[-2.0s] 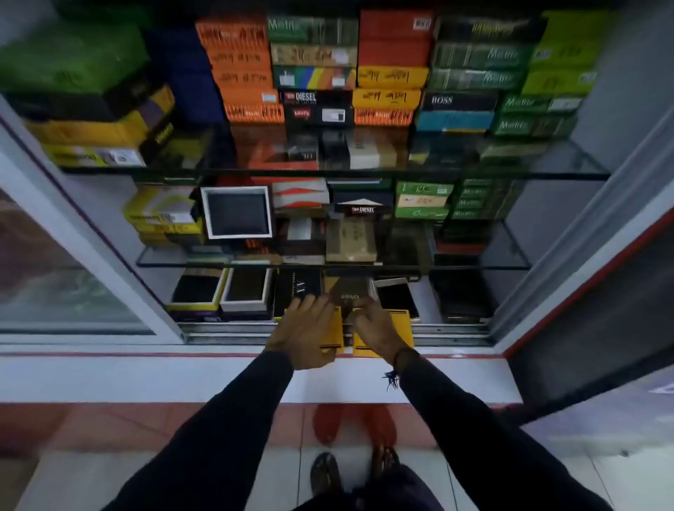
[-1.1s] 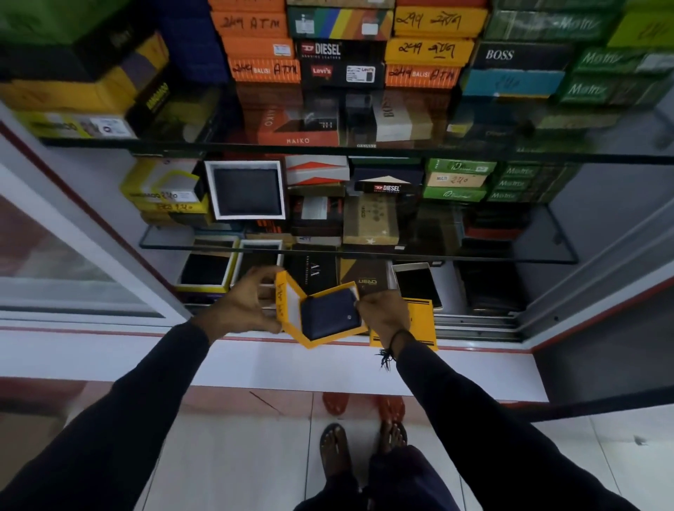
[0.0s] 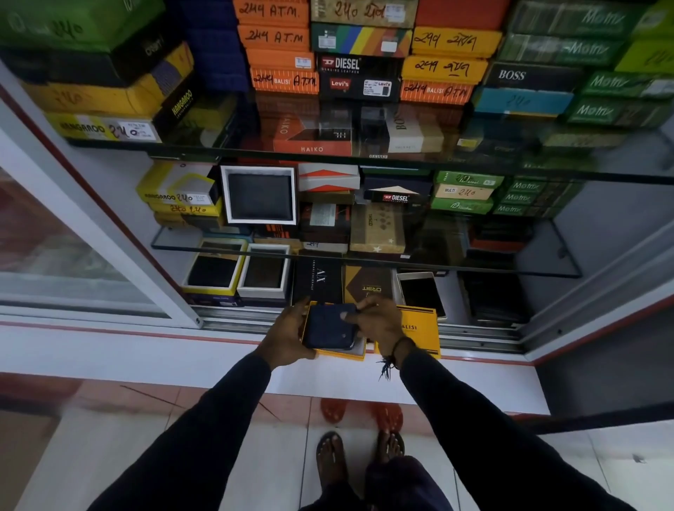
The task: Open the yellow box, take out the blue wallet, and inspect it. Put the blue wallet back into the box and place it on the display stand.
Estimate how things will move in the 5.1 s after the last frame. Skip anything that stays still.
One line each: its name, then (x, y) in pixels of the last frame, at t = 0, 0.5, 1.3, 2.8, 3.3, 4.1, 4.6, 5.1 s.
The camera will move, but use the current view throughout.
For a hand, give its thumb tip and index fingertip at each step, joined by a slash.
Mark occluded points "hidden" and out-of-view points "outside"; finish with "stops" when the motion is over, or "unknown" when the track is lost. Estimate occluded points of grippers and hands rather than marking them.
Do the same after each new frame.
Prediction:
yellow wallet box: (333, 333) (339, 345) (339, 345) (339, 345) (339, 345) (346, 306) (358, 202) (359, 201)
blue wallet: (330, 327) (352, 312) (338, 312) (351, 312) (344, 327) (345, 305) (359, 202) (359, 202)
left hand: (322, 364)/(317, 304) (330, 329)/(331, 300) (323, 329)/(324, 319) (325, 326)/(336, 312) (323, 324)/(324, 324) (313, 304)/(312, 284) (332, 205)/(328, 193) (364, 280)/(367, 272)
right hand: (338, 315)/(354, 310) (382, 299)/(374, 301) (366, 321)/(385, 311) (381, 321)/(377, 302) (375, 323)/(370, 313) (377, 290)/(395, 285) (387, 208)/(394, 183) (439, 274)/(441, 271)

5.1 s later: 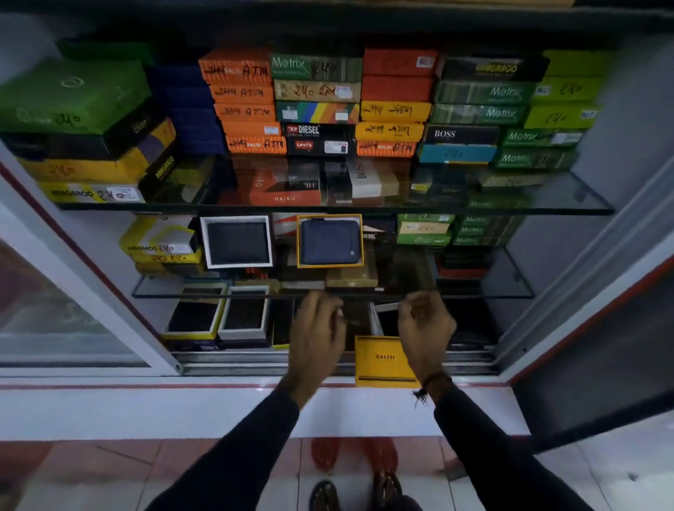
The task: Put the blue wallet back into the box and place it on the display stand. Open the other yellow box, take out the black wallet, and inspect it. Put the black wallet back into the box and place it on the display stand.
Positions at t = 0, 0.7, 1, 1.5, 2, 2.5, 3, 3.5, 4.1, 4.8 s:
yellow wallet box: (386, 361) (395, 355) (372, 356) (358, 356) (352, 362) (356, 373) stops
black wallet: hidden hidden (375, 362) (366, 353) (351, 362) (357, 354) (354, 352) (336, 339) (347, 358) (355, 347)
left hand: (336, 313)/(339, 306) (404, 384)/(402, 314) (324, 377)/(331, 315) (321, 396)/(311, 341) (341, 392)/(332, 341) (341, 384)/(334, 343) (331, 362)/(344, 357) (328, 365)/(321, 353) (332, 384)/(333, 355) (329, 367)/(338, 347)
right hand: (405, 302)/(406, 299) (415, 361)/(412, 360) (406, 370)/(406, 363) (394, 354)/(395, 349) (370, 370)/(371, 348) (375, 333)/(377, 336) (365, 350)/(356, 343) (324, 361)/(321, 360) (370, 335)/(364, 336) (375, 358)/(373, 338)

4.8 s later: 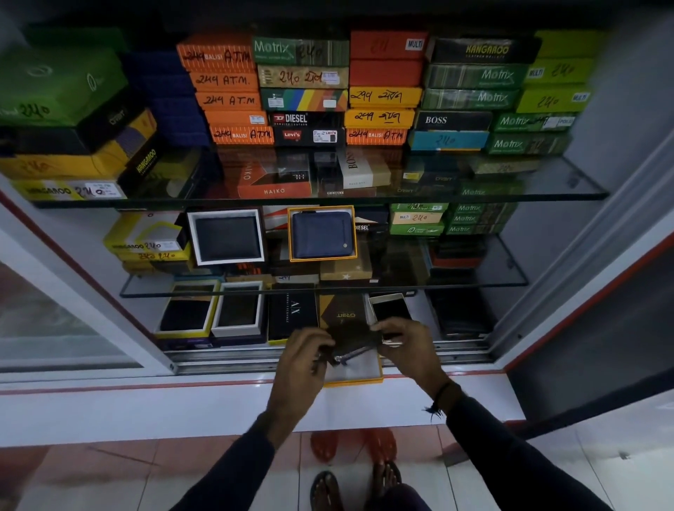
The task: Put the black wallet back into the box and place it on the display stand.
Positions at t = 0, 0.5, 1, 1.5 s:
yellow wallet box: (352, 368) (352, 368) (359, 357) (423, 236)
black wallet: (351, 340) (350, 359) (357, 351) (414, 238)
left hand: (325, 362)/(334, 342) (334, 351)/(332, 356) (340, 357)/(330, 354) (392, 242)/(381, 232)
right hand: (371, 351)/(369, 331) (373, 353)/(369, 345) (373, 351)/(384, 352) (429, 244)/(443, 236)

